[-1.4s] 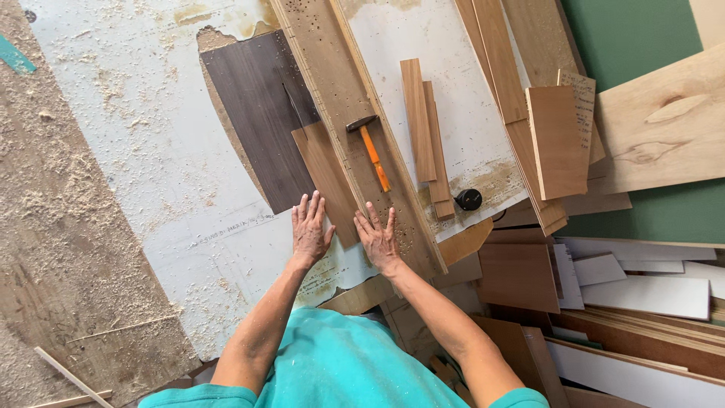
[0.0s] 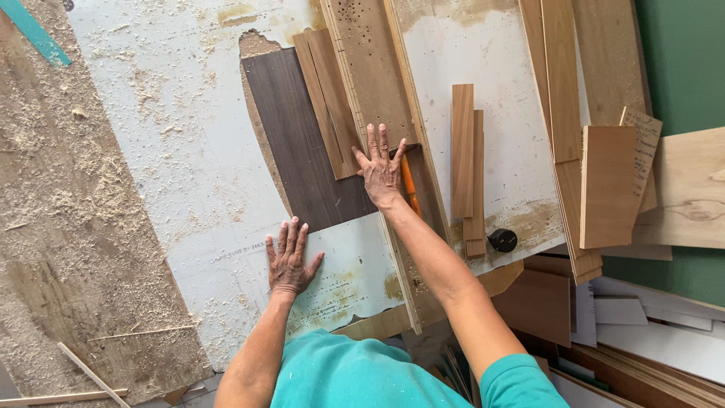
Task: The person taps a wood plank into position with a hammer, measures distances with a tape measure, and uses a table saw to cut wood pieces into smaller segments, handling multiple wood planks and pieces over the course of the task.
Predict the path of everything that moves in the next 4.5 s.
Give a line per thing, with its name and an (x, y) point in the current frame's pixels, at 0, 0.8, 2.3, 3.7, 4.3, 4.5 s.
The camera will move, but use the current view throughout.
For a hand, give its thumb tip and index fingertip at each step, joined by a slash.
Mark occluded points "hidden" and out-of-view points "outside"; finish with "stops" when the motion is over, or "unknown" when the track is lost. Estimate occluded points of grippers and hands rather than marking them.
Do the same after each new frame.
wide brown wood plank: (333, 104) (318, 32) outside hidden hidden hidden
narrow wood offcut strip: hidden (306, 69) (306, 69) (256, 363) (302, 399) (349, 401)
left hand: (324, 258)/(307, 228) (325, 255)/(308, 225) (315, 249)/(301, 222) (246, 350)/(250, 328) (317, 350)/(305, 340) (353, 338)/(340, 325)
right hand: (361, 176)/(354, 154) (345, 114)/(335, 86) (373, 1)/outside (441, 312)/(438, 305) (401, 353)/(398, 348) (418, 363)/(416, 356)

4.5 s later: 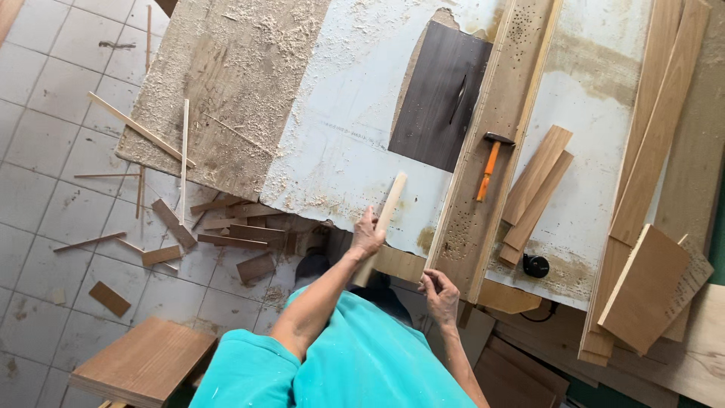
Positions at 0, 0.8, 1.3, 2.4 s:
narrow wood offcut strip: (382, 227) (341, 176) (68, 156) (346, 136)
left hand: (387, 225)/(382, 212) (330, 207)/(331, 205) (130, 189)/(140, 200) (323, 165)/(321, 166)
right hand: (424, 280)/(424, 276) (372, 306)/(373, 302) (366, 280)/(366, 275) (376, 328)/(377, 322)

